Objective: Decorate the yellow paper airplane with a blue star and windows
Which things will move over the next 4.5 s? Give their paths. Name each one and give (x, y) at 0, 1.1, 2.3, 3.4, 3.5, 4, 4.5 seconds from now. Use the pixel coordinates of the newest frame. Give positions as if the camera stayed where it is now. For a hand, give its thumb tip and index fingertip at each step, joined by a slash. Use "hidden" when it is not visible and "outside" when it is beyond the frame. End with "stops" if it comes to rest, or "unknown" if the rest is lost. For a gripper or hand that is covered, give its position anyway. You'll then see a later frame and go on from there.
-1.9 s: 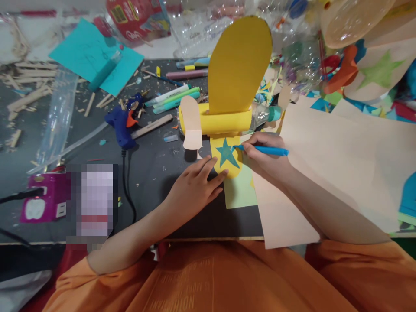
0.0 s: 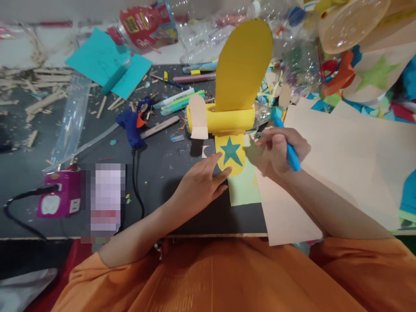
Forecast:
yellow paper airplane: (228, 120) (222, 117) (220, 136) stops
blue marker: (287, 144) hidden (254, 134) (251, 135) (251, 135) (255, 130) (256, 129)
left hand: (221, 182)/(229, 170) (182, 139)/(171, 116) (201, 146)/(189, 135) stops

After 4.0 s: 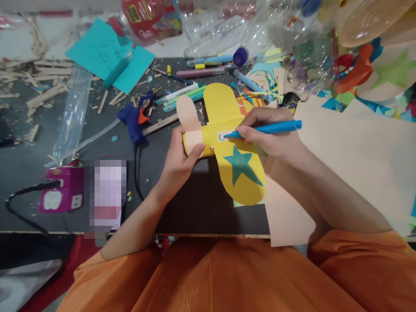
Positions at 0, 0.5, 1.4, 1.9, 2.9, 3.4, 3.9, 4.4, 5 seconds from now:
blue marker: (264, 129) (264, 127) (259, 133) (263, 130) (263, 130) (272, 125) (270, 128) stops
right hand: (228, 131)/(244, 141) (235, 128)/(243, 137) (229, 136)/(239, 143) (232, 129)/(244, 140) (233, 130)/(243, 139) (237, 124)/(249, 133) (237, 126)/(250, 134) (233, 131)/(247, 140) (237, 124)/(251, 136)

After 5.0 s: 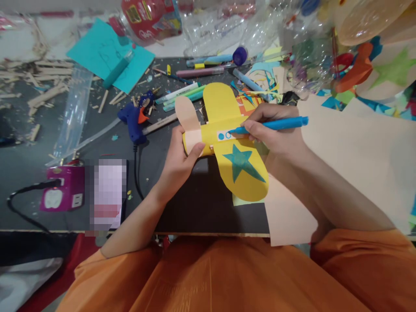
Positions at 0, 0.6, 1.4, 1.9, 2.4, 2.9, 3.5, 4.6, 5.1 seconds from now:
left hand: (205, 145)/(192, 132) (206, 144)/(192, 133) (205, 143)/(192, 132) (204, 143)/(192, 131) (197, 141)/(191, 126) stops

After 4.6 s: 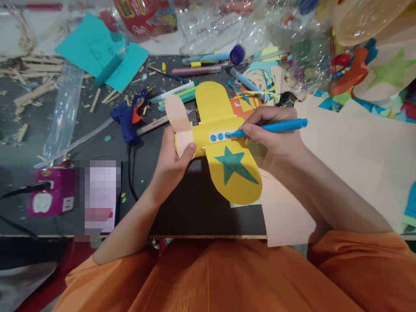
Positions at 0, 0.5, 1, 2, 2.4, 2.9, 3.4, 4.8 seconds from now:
blue marker: (268, 129) (270, 127) (270, 127) (274, 130) stops
right hand: (236, 127)/(247, 137) (236, 122)/(250, 134) (238, 124)/(251, 137) (242, 126)/(254, 138) (244, 125)/(257, 137) (246, 122)/(258, 134) (243, 128)/(255, 138) (245, 122)/(255, 137)

